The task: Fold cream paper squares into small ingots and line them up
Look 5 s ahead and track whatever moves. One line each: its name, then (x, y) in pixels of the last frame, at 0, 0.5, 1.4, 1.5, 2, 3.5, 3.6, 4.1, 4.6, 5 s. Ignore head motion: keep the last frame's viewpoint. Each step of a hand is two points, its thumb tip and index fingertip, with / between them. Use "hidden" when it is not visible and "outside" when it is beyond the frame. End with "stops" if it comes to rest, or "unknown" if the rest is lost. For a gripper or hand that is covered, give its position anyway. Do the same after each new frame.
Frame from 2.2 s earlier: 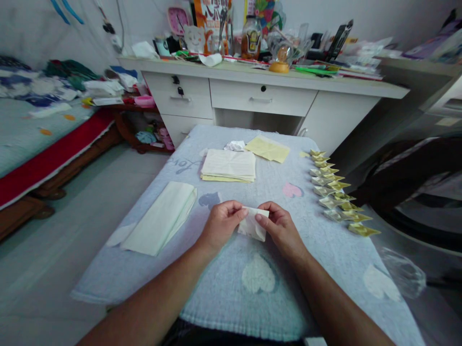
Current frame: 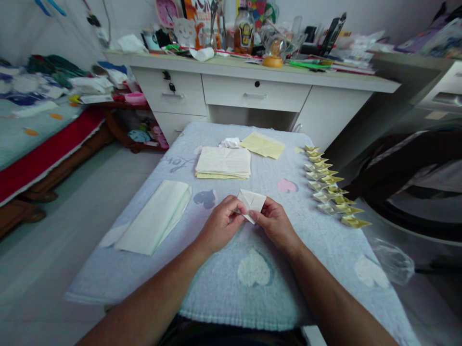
folded cream paper square: (251, 204) (253, 205) (248, 201) (246, 202) (247, 220) (251, 226) (251, 227) (250, 228) (252, 226) (254, 225)
left hand: (243, 216)/(246, 217) (245, 216)/(248, 218) (249, 214)/(240, 190) (249, 213)/(240, 191) (243, 215)/(242, 214) (244, 215)/(244, 219) (245, 215)/(244, 218) (247, 215)/(245, 218) stops
right hand: (249, 213)/(247, 201) (247, 218)/(251, 209) (250, 210)/(248, 207) (254, 204)/(250, 208) (248, 218)/(252, 209) (249, 210)/(253, 210) (249, 210)/(252, 210) (247, 213)/(251, 211) (247, 216)/(252, 212) (252, 208)/(253, 215)

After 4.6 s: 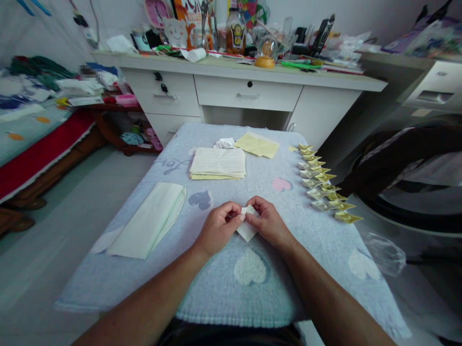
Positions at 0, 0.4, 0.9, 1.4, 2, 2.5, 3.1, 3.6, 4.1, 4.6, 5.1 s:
folded cream paper square: (248, 225) (249, 224) (248, 224) (246, 222) (249, 213) (248, 214) (248, 213) (246, 206) (247, 212) (245, 210) (243, 210)
left hand: (244, 216)/(243, 218) (245, 216)/(244, 219) (248, 213)/(243, 218) (244, 214)/(240, 218) (241, 212)/(242, 217) (241, 212)/(241, 213) (240, 212)/(239, 216) (236, 207)/(235, 208) (239, 212)/(243, 208) (236, 209)/(238, 204) (235, 208)/(237, 201)
right hand: (242, 216)/(248, 212) (246, 208)/(248, 214) (249, 204)/(249, 216) (245, 211)/(248, 214) (249, 210)/(251, 205) (250, 208)/(247, 210) (246, 208)/(246, 212) (254, 204)/(255, 188) (256, 212)/(251, 210) (252, 226)/(245, 202) (256, 216)/(246, 214)

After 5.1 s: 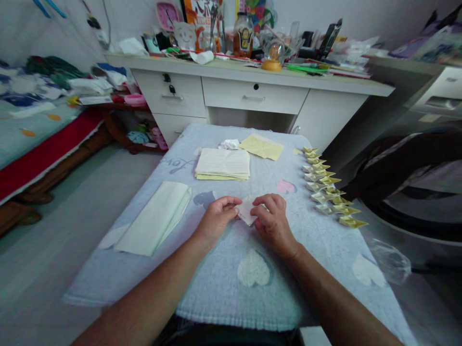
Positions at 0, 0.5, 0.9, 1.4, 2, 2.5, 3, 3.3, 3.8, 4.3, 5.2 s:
folded cream paper square: (247, 211) (248, 223) (249, 220) (250, 223) stops
left hand: (240, 209)/(242, 203) (239, 227)/(249, 219) (242, 226)/(248, 219) (247, 226)/(246, 224) (242, 221)/(242, 225) (238, 220)/(242, 223) (237, 224)/(242, 224) (240, 219)/(241, 221) (241, 215)/(243, 218) (237, 226)/(241, 228) (240, 224)/(237, 227)
right hand: (260, 218)/(250, 215) (254, 235)/(249, 222) (252, 233)/(246, 220) (257, 223)/(253, 224) (256, 224)/(246, 215) (258, 221)/(245, 210) (257, 226)/(245, 218) (249, 247)/(248, 215) (250, 232)/(248, 214) (250, 232)/(249, 224) (257, 223)/(258, 223)

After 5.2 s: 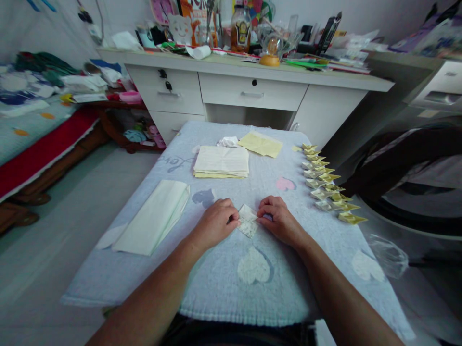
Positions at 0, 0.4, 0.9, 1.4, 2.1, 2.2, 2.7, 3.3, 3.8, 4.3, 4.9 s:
left hand: (239, 222)/(237, 225) (239, 219)/(236, 222) (240, 221)/(238, 223) (237, 219)/(237, 223) (235, 216)/(235, 223) (235, 216)/(234, 223) (234, 215)/(234, 223) (240, 215)/(250, 211) stops
right hand: (257, 220)/(257, 220) (256, 216)/(258, 219) (251, 223)/(249, 220) (248, 217)/(251, 219) (249, 212)/(254, 216) (253, 211)/(255, 215) (253, 210)/(258, 216) (256, 212)/(257, 214) (262, 213)/(262, 215) (249, 214)/(255, 202) (245, 215)/(253, 197)

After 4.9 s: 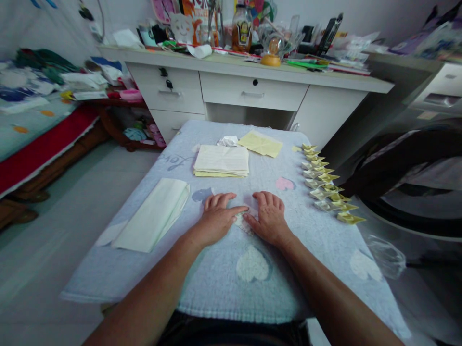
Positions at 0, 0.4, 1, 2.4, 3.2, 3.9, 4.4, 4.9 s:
folded cream paper square: (245, 220) (245, 220) (246, 219) (246, 208) (245, 220) (246, 213) stops
left hand: (232, 218)/(248, 209) (231, 218)/(248, 210) (232, 216)/(243, 194) (245, 212)/(245, 205) (239, 223)/(246, 220) (243, 224)/(239, 224) (236, 216)/(235, 220) (234, 214)/(233, 219)
right hand: (244, 214)/(252, 197) (257, 212)/(260, 192) (251, 215)/(255, 210) (252, 215)/(250, 219) (258, 222)/(249, 221) (254, 219)/(255, 220) (255, 216)/(257, 218) (255, 215)/(257, 217)

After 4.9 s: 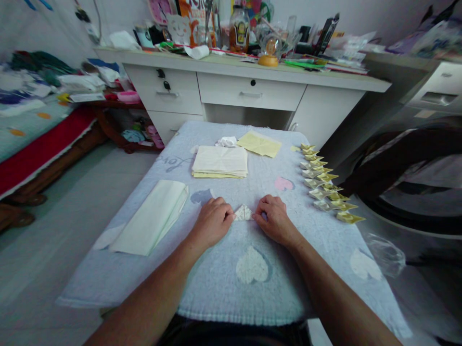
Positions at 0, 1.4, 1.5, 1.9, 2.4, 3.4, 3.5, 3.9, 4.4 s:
left hand: (233, 215)/(232, 220) (245, 218)/(252, 217) (244, 218)/(252, 217) (245, 217)/(251, 217) (232, 215)/(231, 211) (231, 219)/(230, 220) (231, 219)/(230, 221) (224, 214)/(224, 218) (236, 216)/(231, 215)

